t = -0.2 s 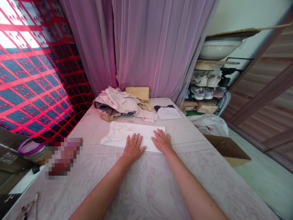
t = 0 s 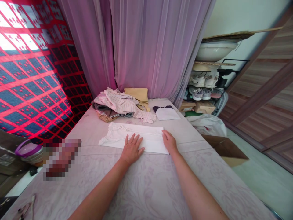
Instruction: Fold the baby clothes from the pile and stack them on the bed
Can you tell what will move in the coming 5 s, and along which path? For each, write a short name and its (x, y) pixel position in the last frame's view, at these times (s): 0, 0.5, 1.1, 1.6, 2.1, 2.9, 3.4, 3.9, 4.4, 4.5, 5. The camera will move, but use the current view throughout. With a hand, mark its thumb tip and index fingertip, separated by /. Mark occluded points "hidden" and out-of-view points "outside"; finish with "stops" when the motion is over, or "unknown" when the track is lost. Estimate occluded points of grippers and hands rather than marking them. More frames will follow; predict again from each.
white baby shirt: (136, 134) (136, 134) (136, 134) (136, 134) (136, 134) (136, 136) (146, 136) (133, 134) (129, 137) (128, 137) (126, 140)
left hand: (144, 148)/(143, 138) (143, 141)/(141, 132) (144, 139)/(142, 132) (144, 139)/(142, 132) (143, 141)/(144, 136) (162, 152)/(162, 153) (173, 153)/(172, 153) (144, 142)/(143, 143) (113, 144)/(114, 147) (111, 145)/(113, 149) (110, 145)/(109, 152)
right hand: (163, 135)/(160, 131) (157, 140)/(156, 135) (147, 138)/(146, 132) (158, 139)/(157, 134) (164, 129)/(163, 125) (161, 128)/(162, 129) (171, 125)/(168, 124) (149, 120)/(147, 120) (124, 121)/(123, 122) (122, 122)/(122, 122) (122, 123)/(122, 121)

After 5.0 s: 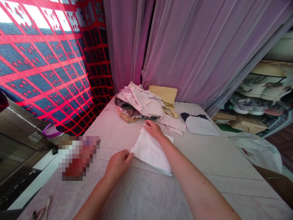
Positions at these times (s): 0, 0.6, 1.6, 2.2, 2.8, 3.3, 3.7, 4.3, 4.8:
white baby shirt: (151, 152) (156, 149) (156, 149) (156, 149) (157, 148) (157, 146) (161, 142) (179, 147) (176, 157)
left hand: (133, 153)/(131, 162) (152, 150)/(149, 139) (151, 151)/(148, 139) (150, 153)/(148, 139) (130, 154)/(135, 151) (129, 138)/(136, 131) (141, 132)/(148, 130) (153, 132)/(153, 129) (157, 133)/(156, 130)
right hand: (145, 126)/(145, 123) (154, 141)/(154, 133) (163, 145)/(164, 137) (166, 175)/(161, 167) (144, 162)/(141, 156) (144, 150)/(141, 146) (149, 148)/(145, 143) (192, 144)/(187, 139) (192, 145)/(189, 142)

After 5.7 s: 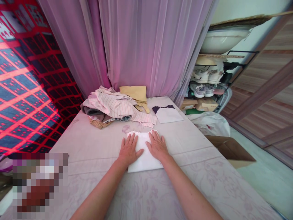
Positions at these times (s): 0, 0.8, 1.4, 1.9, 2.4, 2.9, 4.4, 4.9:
left hand: (142, 149)/(137, 136) (128, 144)/(129, 141) (131, 134)/(130, 137) (133, 134)/(130, 137) (129, 135)/(128, 137) (135, 138)/(136, 133) (144, 147)/(140, 135) (143, 145)/(141, 135)
right hand: (147, 141)/(149, 133) (155, 151)/(153, 145) (158, 148)/(154, 146) (157, 148)/(154, 147) (158, 148)/(154, 147) (158, 149)/(155, 147) (159, 132)/(158, 129) (149, 138)/(152, 131)

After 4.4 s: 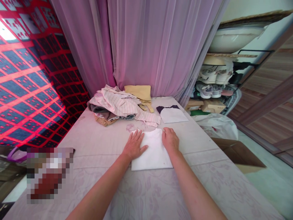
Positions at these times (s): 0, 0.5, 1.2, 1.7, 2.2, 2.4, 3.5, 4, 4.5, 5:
left hand: (147, 146)/(144, 134) (146, 144)/(144, 134) (132, 169)/(136, 160) (133, 170)/(136, 167) (134, 173)/(136, 164) (134, 173)/(136, 165) (135, 173)/(139, 166) (127, 163)/(130, 162) (124, 164)/(129, 165) (124, 166)/(128, 171)
right hand: (162, 132)/(162, 129) (152, 138)/(156, 131) (137, 136)/(135, 130) (133, 133)/(132, 133) (133, 136)/(131, 133) (134, 134)/(132, 131) (129, 134)/(129, 129) (135, 142)/(135, 133) (134, 158)/(135, 147) (159, 159)/(156, 154)

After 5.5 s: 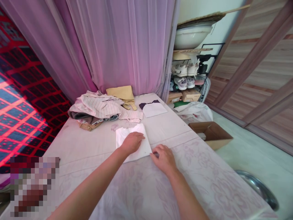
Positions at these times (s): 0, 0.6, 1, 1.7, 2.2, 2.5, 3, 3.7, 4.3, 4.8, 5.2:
white baby shirt: (133, 144) (133, 144) (133, 144) (133, 144) (133, 144) (133, 144) (132, 144) (132, 143) (150, 100) (152, 109) (152, 108)
left hand: (140, 139)/(145, 139) (144, 128)/(143, 129) (146, 132)/(146, 129) (147, 135)/(146, 126) (142, 126)/(142, 126) (138, 124)/(138, 123) (119, 137)/(117, 141) (121, 142)/(123, 135) (142, 104)/(140, 98) (147, 112)/(146, 107) (144, 112)/(143, 107)
right hand: (153, 152)/(153, 154) (152, 152)/(153, 154) (148, 153)/(146, 146) (142, 159)/(143, 146) (144, 158)/(144, 146) (145, 156)/(144, 147) (147, 141)/(148, 140) (148, 140)/(141, 136) (161, 99)/(157, 96) (163, 108)/(159, 104) (163, 108)/(160, 103)

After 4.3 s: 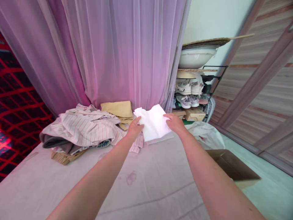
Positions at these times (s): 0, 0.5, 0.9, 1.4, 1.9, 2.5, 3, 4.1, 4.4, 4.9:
white baby shirt: (153, 123) (154, 131) (154, 131) (155, 131) (155, 131) stops
left hand: (143, 128)/(140, 119) (147, 135)/(146, 129) (145, 135)/(143, 128) (146, 136)/(145, 130) (150, 143)/(150, 136) (131, 166)/(130, 158) (113, 154)/(115, 149) (111, 154)/(115, 148) stops
right hand: (167, 122)/(162, 117) (168, 131)/(163, 126) (168, 131)/(163, 125) (168, 131)/(165, 126) (154, 136)/(153, 132) (163, 138)/(160, 136) (161, 124)/(164, 123) (144, 126)/(145, 126) (142, 127)/(143, 127) (142, 126)/(142, 127)

